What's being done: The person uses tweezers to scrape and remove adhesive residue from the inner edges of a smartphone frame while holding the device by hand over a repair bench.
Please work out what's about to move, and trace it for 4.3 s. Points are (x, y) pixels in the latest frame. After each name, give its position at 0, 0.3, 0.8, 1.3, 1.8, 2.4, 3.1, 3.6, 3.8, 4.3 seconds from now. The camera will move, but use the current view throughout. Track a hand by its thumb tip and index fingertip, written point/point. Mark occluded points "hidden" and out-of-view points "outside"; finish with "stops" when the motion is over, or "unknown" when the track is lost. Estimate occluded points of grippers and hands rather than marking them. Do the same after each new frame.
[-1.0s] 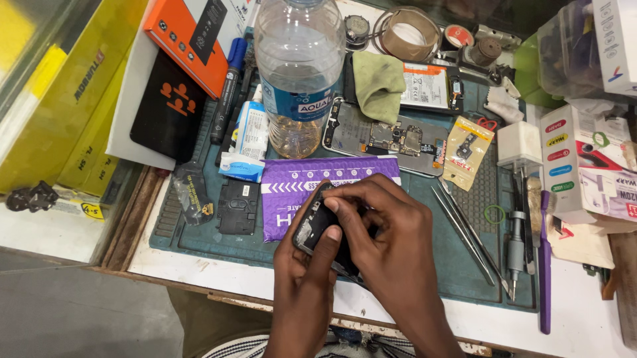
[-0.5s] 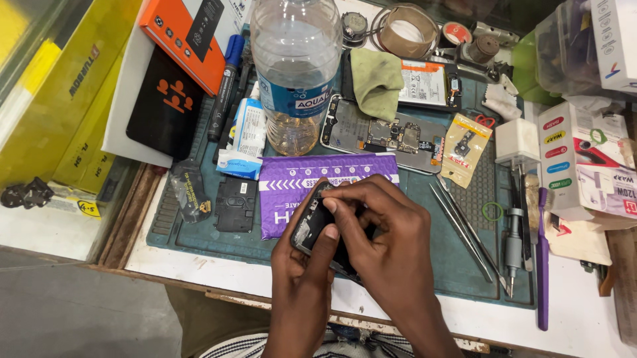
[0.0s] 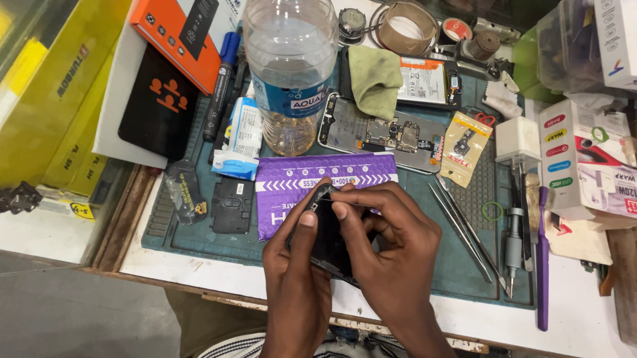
black smartphone frame: (336, 239) (336, 237) (337, 237) (339, 236) (340, 234) (352, 242) (356, 248) (363, 304) (365, 302) (359, 303)
small thin metal scraping tool: (327, 199) (327, 199) (325, 200) (332, 187) (340, 188) (386, 225) (416, 254) (394, 274) (382, 283) (346, 314)
left hand: (307, 216)/(326, 195) (308, 214)/(326, 194) (306, 214)/(327, 192) (307, 213)/(330, 194) (312, 218)/(329, 200) (312, 212)/(324, 200) (315, 225)/(319, 199) (357, 310)/(340, 300) (344, 305)/(344, 302) (345, 309)/(345, 298)
right hand: (339, 206)/(338, 194) (337, 204)/(338, 193) (333, 205)/(335, 193) (340, 191)/(343, 182) (347, 199)/(349, 202) (391, 232)/(395, 252) (423, 256)/(430, 277) (386, 278)/(393, 305) (359, 315)/(372, 325) (356, 312)/(366, 313)

